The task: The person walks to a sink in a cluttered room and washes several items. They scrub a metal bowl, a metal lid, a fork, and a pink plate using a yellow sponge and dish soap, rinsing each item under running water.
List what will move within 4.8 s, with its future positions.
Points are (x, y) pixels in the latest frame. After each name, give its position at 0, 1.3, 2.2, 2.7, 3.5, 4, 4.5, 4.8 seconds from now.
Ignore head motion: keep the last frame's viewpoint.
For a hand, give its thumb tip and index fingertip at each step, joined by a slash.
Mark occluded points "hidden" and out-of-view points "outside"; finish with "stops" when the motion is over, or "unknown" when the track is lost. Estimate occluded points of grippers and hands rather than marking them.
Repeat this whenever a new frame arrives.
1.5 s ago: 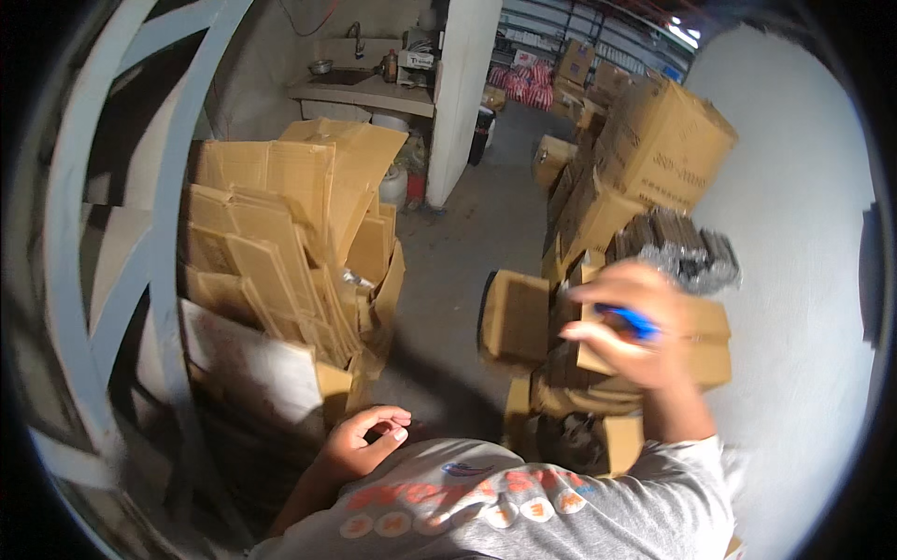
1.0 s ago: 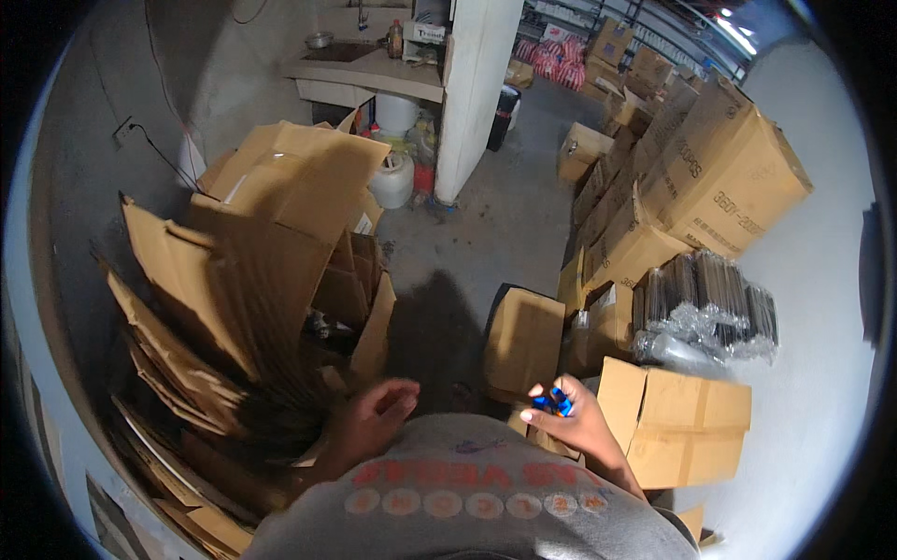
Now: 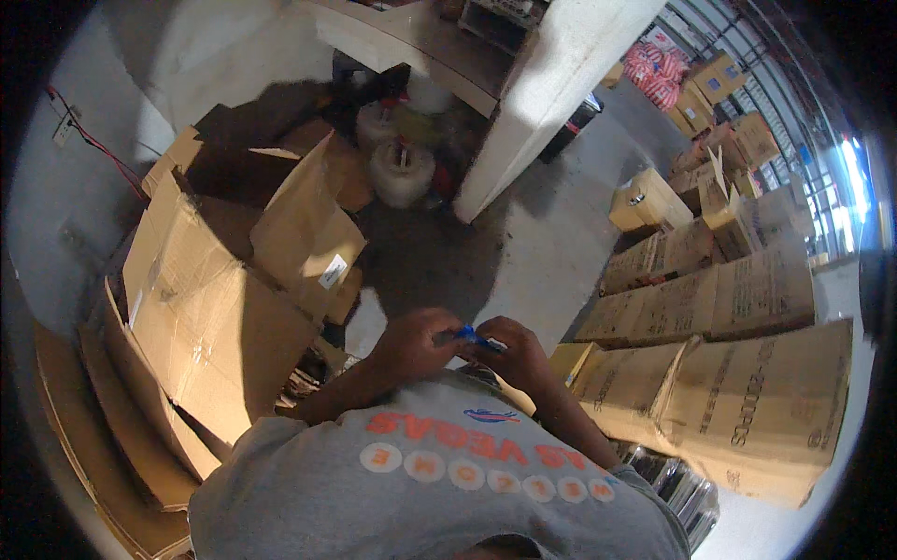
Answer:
blue dish soap sachet: (474, 339) (433, 73) hidden hidden hidden hidden hidden (451, 62)
left hand: (463, 346)/(455, 334) (432, 66)/(424, 70) (459, 41)/(455, 42) (442, 71)/(437, 71) (436, 67)/(431, 70) (454, 81)/(453, 79) (454, 69)/(451, 73) (458, 49)/(458, 55)
right hand: (474, 352)/(476, 339) (435, 70)/(434, 70) (443, 41)/(446, 51) (451, 51)/(453, 56) (465, 49)/(462, 53) (461, 84)/(461, 88) (456, 82)/(456, 87) (451, 60)/(450, 64)

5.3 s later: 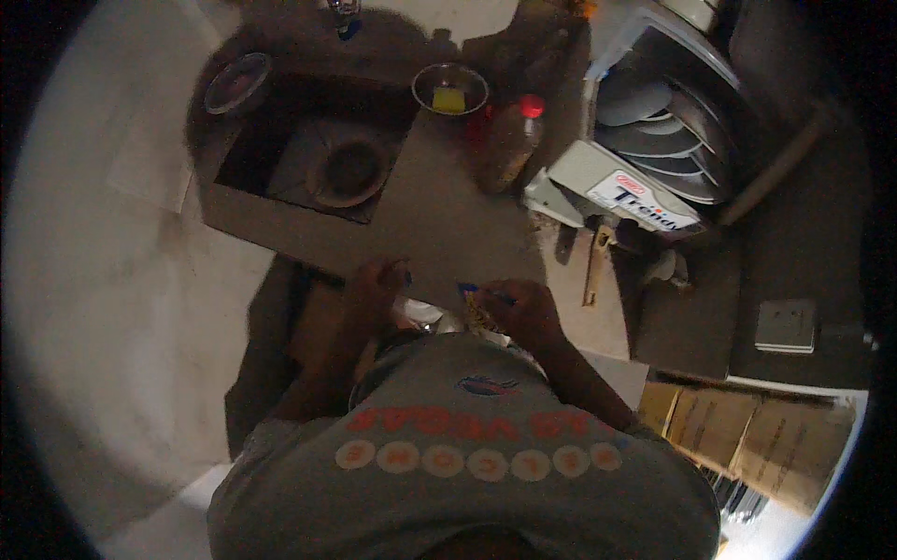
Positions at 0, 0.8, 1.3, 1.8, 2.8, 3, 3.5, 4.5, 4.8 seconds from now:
blue dish soap sachet: (481, 307) (609, 307) (620, 311) stops
small metal bowl: (448, 88) (448, 88) (448, 88) (433, 85) (353, 143) (346, 158) (340, 158) (359, 161) (359, 160)
yellow and green sponge: (448, 99) (448, 99) (448, 99) (448, 99) (349, 148) (342, 162) (319, 149) (343, 151) (376, 130)
metal faucet lever: (355, 18) (355, 18) (355, 18) (355, 18) outside (319, 16) (308, 15) stops
left hand: (407, 274)/(405, 269) (268, 306)/(269, 298) (266, 220)/(264, 206) (418, 86)/(410, 77) (335, 156)/(342, 166) (331, 170)/(337, 187) (334, 172)/(339, 184) stops
right hand: (482, 305)/(482, 292) (628, 298)/(637, 294) (618, 339)/(628, 335) (461, 367)/(470, 365) (357, 0)/outside (344, 35)/(353, 33) (332, 119)/(331, 121) (344, 168)/(350, 154) (359, 145)/(385, 133)

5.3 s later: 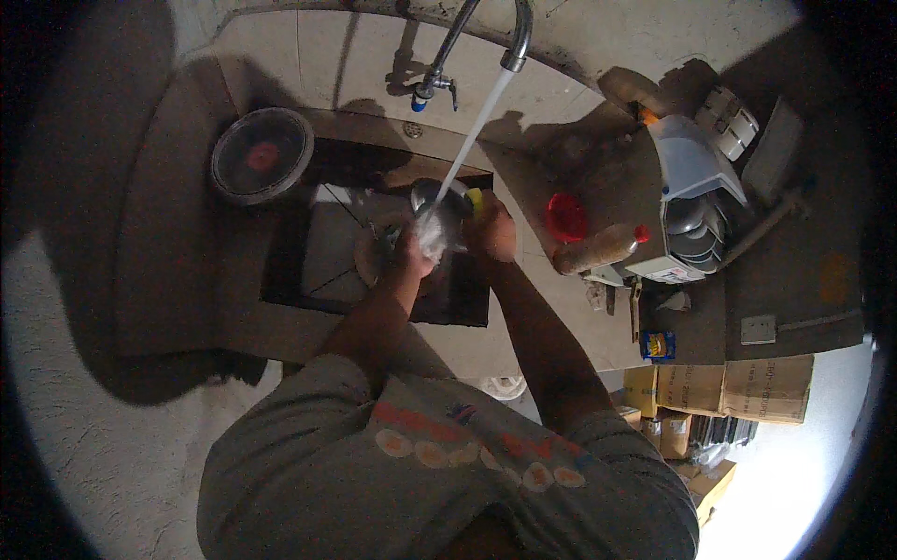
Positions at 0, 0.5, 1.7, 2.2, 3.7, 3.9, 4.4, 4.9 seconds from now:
small metal bowl: (440, 211) (454, 211) (410, 225) (414, 220) (386, 233) (403, 225) (390, 218) (381, 214)
yellow and green sponge: (475, 200) (501, 218) hidden (387, 219) hidden hidden (384, 211) (397, 213)
left hand: (410, 217)/(425, 219) (419, 202)/(433, 201) (378, 215)/(371, 219) (381, 210)/(377, 211) (358, 221)/(356, 222) (372, 218)/(375, 219) (361, 208)/(363, 208) (354, 208)/(349, 192)
right hand: (464, 210)/(475, 192) (478, 221)/(487, 216) (406, 219)/(409, 203) (388, 225)/(391, 210) (389, 244)/(389, 240) (392, 211)/(393, 203) (388, 224)/(389, 208) (397, 228)/(395, 214)

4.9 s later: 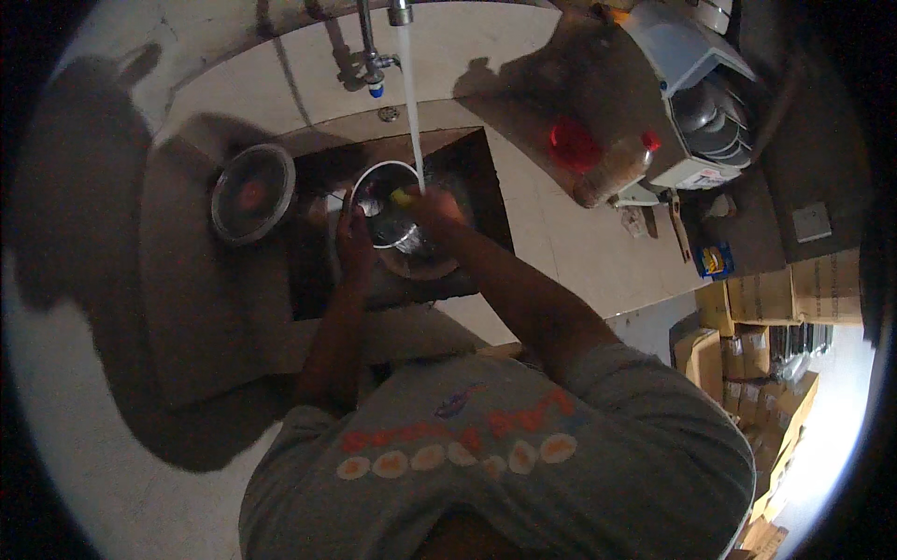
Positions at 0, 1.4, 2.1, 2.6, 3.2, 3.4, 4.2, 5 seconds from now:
small metal bowl: (387, 204) (441, 212) (448, 185) (466, 159) (442, 211) (444, 211) (423, 210) (475, 229)
yellow and green sponge: (402, 199) (479, 264) hidden hidden (487, 194) (452, 206) (630, 254) (640, 269)
left hand: (360, 207)/(353, 194) (401, 199)/(414, 193) (424, 192)/(432, 182) (422, 183)/(439, 183) (411, 210)/(413, 212) (416, 210)/(417, 211) (404, 216)/(408, 215) (453, 229)/(448, 226)
right hand: (409, 213)/(405, 199) (460, 231)/(463, 230) (477, 203)/(485, 185) (501, 181)/(516, 147) (479, 207)/(494, 187) (455, 218)/(457, 187) (616, 262)/(632, 245) (698, 257)/(697, 258)

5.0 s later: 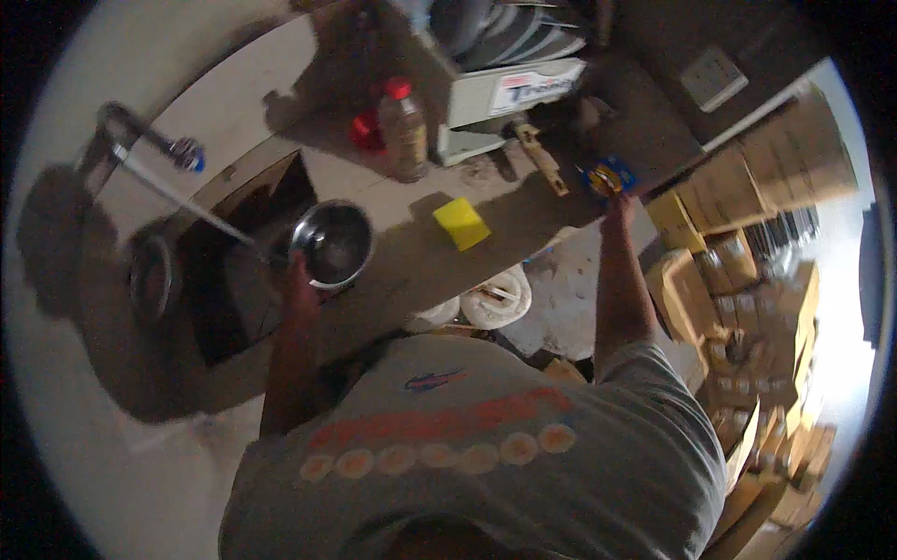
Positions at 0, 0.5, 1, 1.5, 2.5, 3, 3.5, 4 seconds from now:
blue dish soap sachet: (607, 179) (598, 179) (359, 240) (337, 232) (348, 229) (356, 217) (397, 200) (457, 228)
small metal bowl: (331, 244) (364, 241) (356, 251) stops
left hand: (298, 253)/(306, 249) (328, 238)/(330, 248) (349, 233)/(343, 204) (344, 229)/(345, 218) (338, 235)/(339, 230) (340, 227)/(340, 216) (350, 227)/(349, 218) (444, 254)/(431, 245)
right hand: (606, 183)/(610, 184) (608, 177)/(603, 173) (372, 223)/(382, 210) (358, 225)/(363, 208) (367, 242)/(377, 222) (369, 231)/(374, 217) (405, 208)/(388, 206) (473, 246)/(473, 226)

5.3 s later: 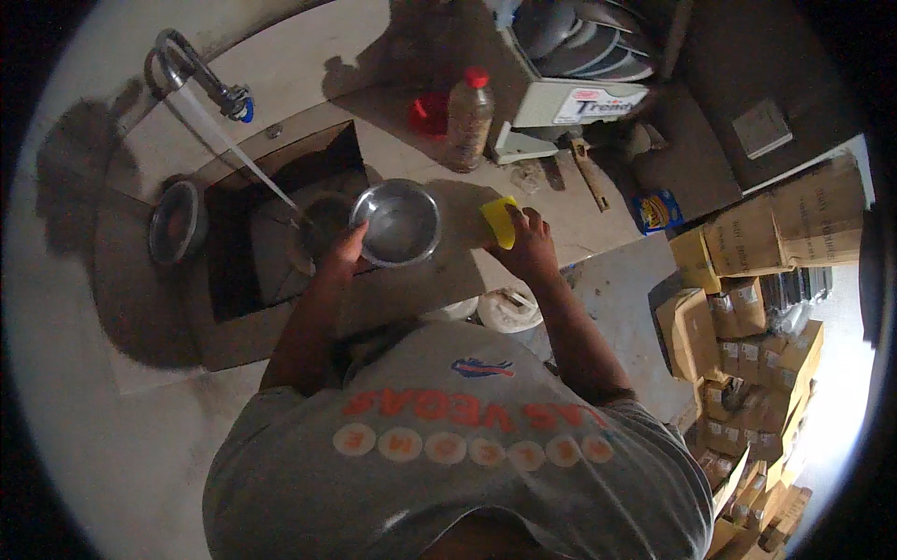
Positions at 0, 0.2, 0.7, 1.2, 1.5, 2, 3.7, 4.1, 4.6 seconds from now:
small metal bowl: (395, 223) (395, 222) (335, 212) (338, 217) (342, 217) (350, 217) (347, 223) (341, 223) (323, 224)
yellow and green sponge: (500, 220) (507, 219) (434, 196) (362, 198) (360, 199) (387, 208) (334, 210) (319, 202) (318, 221)
left hand: (364, 218)/(370, 224) (357, 216)/(365, 221) (302, 214)/(313, 217) (304, 217)/(315, 220) (308, 216)/(316, 213) (313, 215)/(324, 211) (314, 221)/(325, 220) (312, 221)/(323, 217) (294, 223)/(305, 220)
right hand: (500, 243)/(517, 210) (501, 232)/(520, 201) (421, 205)/(441, 175) (348, 208)/(364, 176) (347, 209)/(363, 178) (375, 216)/(395, 190) (326, 212)/(330, 199) (313, 177)/(296, 186) (292, 198)/(309, 212)

